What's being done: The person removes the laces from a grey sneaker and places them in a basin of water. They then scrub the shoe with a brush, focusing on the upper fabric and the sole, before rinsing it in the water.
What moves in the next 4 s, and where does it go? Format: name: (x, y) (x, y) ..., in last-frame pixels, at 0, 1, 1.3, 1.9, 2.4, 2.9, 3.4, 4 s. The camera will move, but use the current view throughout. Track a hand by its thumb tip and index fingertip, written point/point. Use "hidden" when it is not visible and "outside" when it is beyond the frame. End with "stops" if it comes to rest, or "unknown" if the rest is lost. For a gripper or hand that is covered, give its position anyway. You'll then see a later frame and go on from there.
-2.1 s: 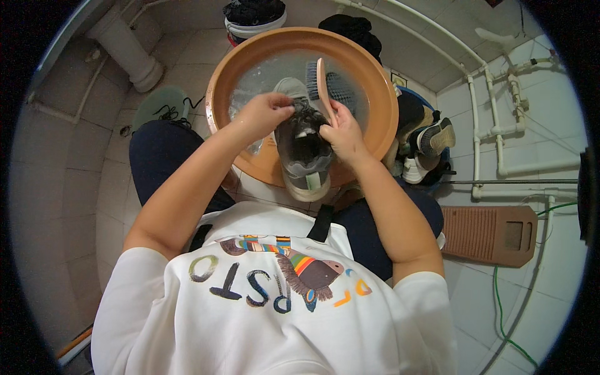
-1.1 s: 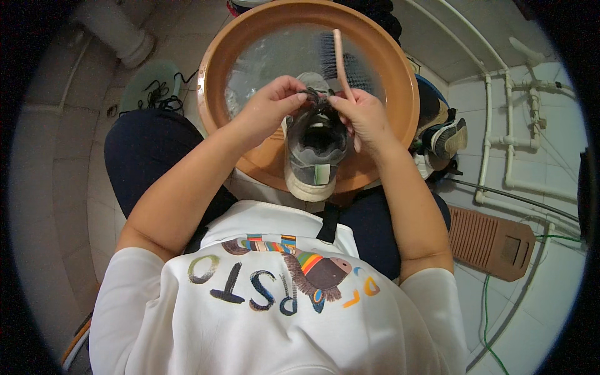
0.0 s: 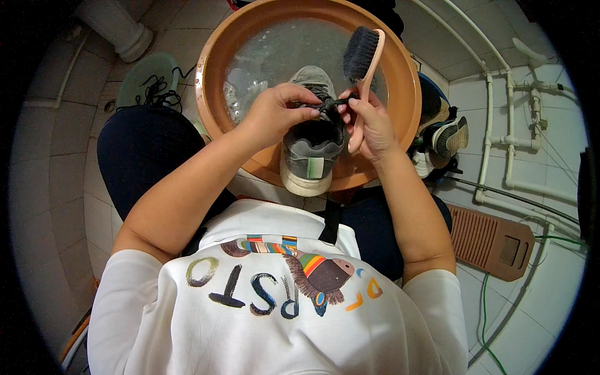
peach-handled scrub brush: (366, 77) (324, 69) (311, 70) (332, 76) (331, 76) (345, 76) (344, 79) (357, 81)
black shoelace: (328, 104) (314, 92) (315, 97) (320, 97) (319, 97) (310, 75) (322, 97) (321, 92)
left hand: (314, 116)/(318, 101) (312, 97)/(314, 107) (313, 100)/(311, 101) (309, 94)/(308, 108) (304, 94)/(307, 94) (249, 45)/(266, 46) (318, 112)/(317, 99) (309, 105)/(306, 97)
right hand: (351, 101)/(345, 93) (313, 100)/(318, 92) (318, 107)/(321, 101) (336, 107)/(326, 100) (336, 103)/(327, 101) (342, 97)/(340, 99) (340, 93)/(335, 98) (351, 88)/(346, 91)

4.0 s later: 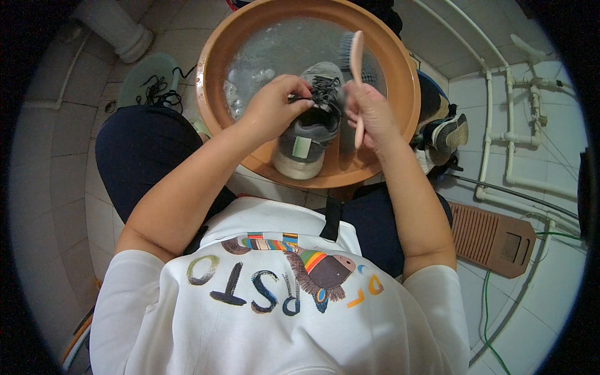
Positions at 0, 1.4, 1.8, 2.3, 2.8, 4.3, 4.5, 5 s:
grey sneaker: (311, 122) (311, 122) (301, 133) (305, 127) (305, 129) (303, 123) (303, 122) (322, 76)
peach-handled scrub brush: (356, 79) (333, 73) (324, 76) (356, 77) (348, 76) (372, 82) (360, 84) hidden
black shoelace: (321, 91) (285, 65) (307, 94) (315, 83) (324, 87) (306, 85) (309, 86) (325, 61)
left hand: (309, 103)/(306, 96) (245, 33)/(242, 27) (311, 110)/(312, 94) (297, 84)/(295, 84) (325, 103)/(320, 89) (301, 91)/(293, 80) (302, 94)/(300, 89) (316, 122)/(316, 114)
right hand: (351, 87)/(346, 89) (325, 94)/(327, 97) (318, 99)/(318, 102) (336, 87)/(338, 90) (329, 95)/(329, 92) (364, 88)/(361, 89) (357, 92)/(371, 86) (344, 98)/(341, 91)

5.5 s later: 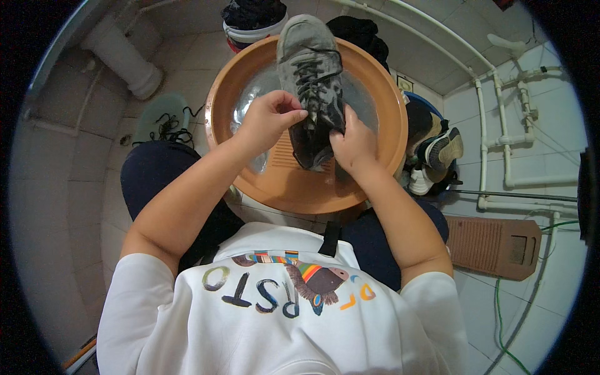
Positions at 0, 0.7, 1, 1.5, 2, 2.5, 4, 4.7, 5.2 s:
grey sneaker: (311, 92) (308, 101) (309, 101) (314, 107) (321, 109) (314, 116) (311, 137) (315, 132) (316, 133)
black shoelace: (308, 86) (305, 92) (304, 89) (303, 94) (299, 90) (303, 92) (297, 121) (294, 114) (287, 120)
left hand: (303, 110)/(299, 107) (292, 115)/(288, 113) (273, 91)/(270, 93) (269, 94)/(267, 91) (231, 69)/(234, 73) (279, 109)/(276, 108) (308, 129)/(305, 113) (275, 108)/(264, 107) (245, 77)/(243, 79)
right hand: (335, 132)/(348, 102) (332, 135)/(342, 109) (335, 138)/(345, 113) (337, 134)/(346, 112) (342, 132)/(345, 114) (335, 134)/(335, 120) (335, 148)/(335, 121) (339, 150)/(340, 121) (342, 149)/(342, 124)

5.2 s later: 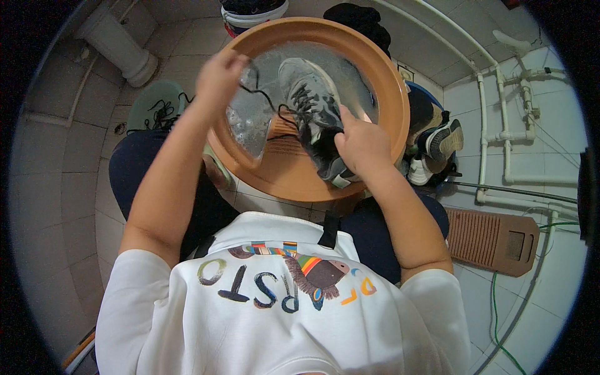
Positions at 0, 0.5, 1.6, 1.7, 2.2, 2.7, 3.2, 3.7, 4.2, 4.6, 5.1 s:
grey sneaker: (316, 118) (316, 107) (301, 128) (300, 126) (298, 125) (302, 129) (309, 121) (309, 124) (310, 118) (309, 122) (314, 117)
black shoelace: (286, 105) (299, 95) (277, 135) (278, 134) (276, 136) (278, 143) (286, 110) (292, 114) (284, 97) (284, 124) (286, 100)
left hand: (244, 60)/(242, 63) (301, 101)/(298, 92) (294, 122)/(284, 119) (294, 116)/(286, 118) (298, 104)/(291, 107) (296, 121)/(285, 113) (269, 85)/(264, 81) (303, 121)/(291, 115) (228, 57)/(233, 56) (302, 99)/(293, 97) (248, 56)/(256, 58)
right hand: (343, 135)/(343, 110) (345, 128)/(343, 98) (328, 139)/(322, 110) (331, 139)/(323, 110) (327, 137)/(322, 107) (328, 139)/(323, 112) (336, 135)/(331, 109) (330, 134)/(329, 108) (338, 132)/(335, 105) (337, 133)/(331, 107) (345, 129)/(340, 103)

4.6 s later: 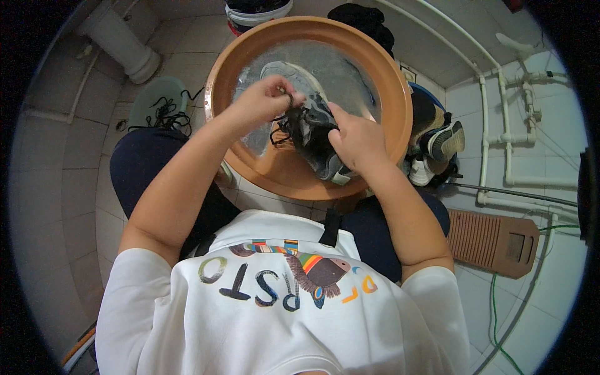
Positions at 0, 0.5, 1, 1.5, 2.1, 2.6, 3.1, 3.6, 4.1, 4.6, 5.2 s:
grey sneaker: (310, 120) (314, 115) (323, 123) (317, 116) (300, 121) (300, 125) (306, 132) (303, 134) (302, 139) (298, 139) (303, 137)
black shoelace: (285, 122) (287, 97) (299, 102) (296, 104) (285, 117) (269, 127) (284, 144) (294, 121) (290, 117) (277, 118) (284, 107)
left hand: (303, 96)/(294, 95) (249, 53)/(256, 56) (281, 113)/(287, 109) (299, 109)/(294, 115) (289, 111)/(281, 109) (284, 104)/(274, 98) (299, 121)/(304, 125) (287, 121)/(291, 114) (293, 121)/(296, 111) (266, 78)/(262, 83) (275, 96)/(278, 92)
right hand: (338, 131)/(332, 105) (346, 127)/(341, 101) (347, 123)/(337, 108) (344, 126)/(341, 104) (310, 158)/(318, 130) (313, 158)/(313, 132) (310, 154)/(321, 141) (307, 149)/(324, 143) (312, 153)/(331, 148) stops

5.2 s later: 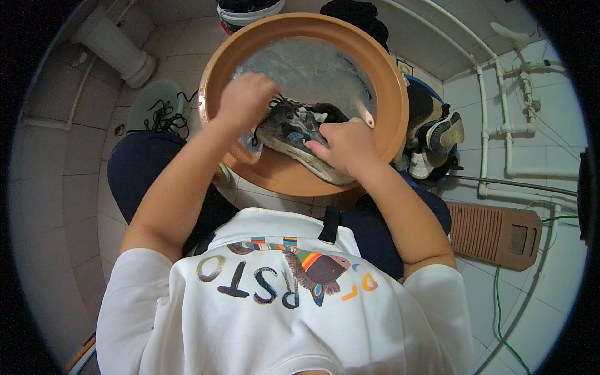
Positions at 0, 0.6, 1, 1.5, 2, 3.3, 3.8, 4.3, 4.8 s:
grey sneaker: (298, 134) (301, 137) (299, 136) (297, 136) (299, 133) (303, 127) (300, 118) (300, 111) (300, 109)
black shoelace: (278, 105) (296, 111) (295, 112) (271, 105) (275, 100) (279, 93) (279, 84) stops
left hand: (268, 94)/(272, 90) (289, 128)/(293, 118) (288, 124)/(286, 117) (237, 73)/(235, 67) (292, 119)/(285, 120) (285, 108)/(277, 108) (293, 102)/(288, 104) (287, 99)/(285, 105) (287, 95)/(281, 102)
right hand: (309, 148)/(328, 143) (308, 152)/(328, 145) (303, 150)/(327, 146) (311, 153)/(331, 147) (301, 159)/(319, 153) (291, 165)/(304, 158) (303, 143)/(326, 146) (300, 144)/(320, 145) (311, 134)/(328, 136)

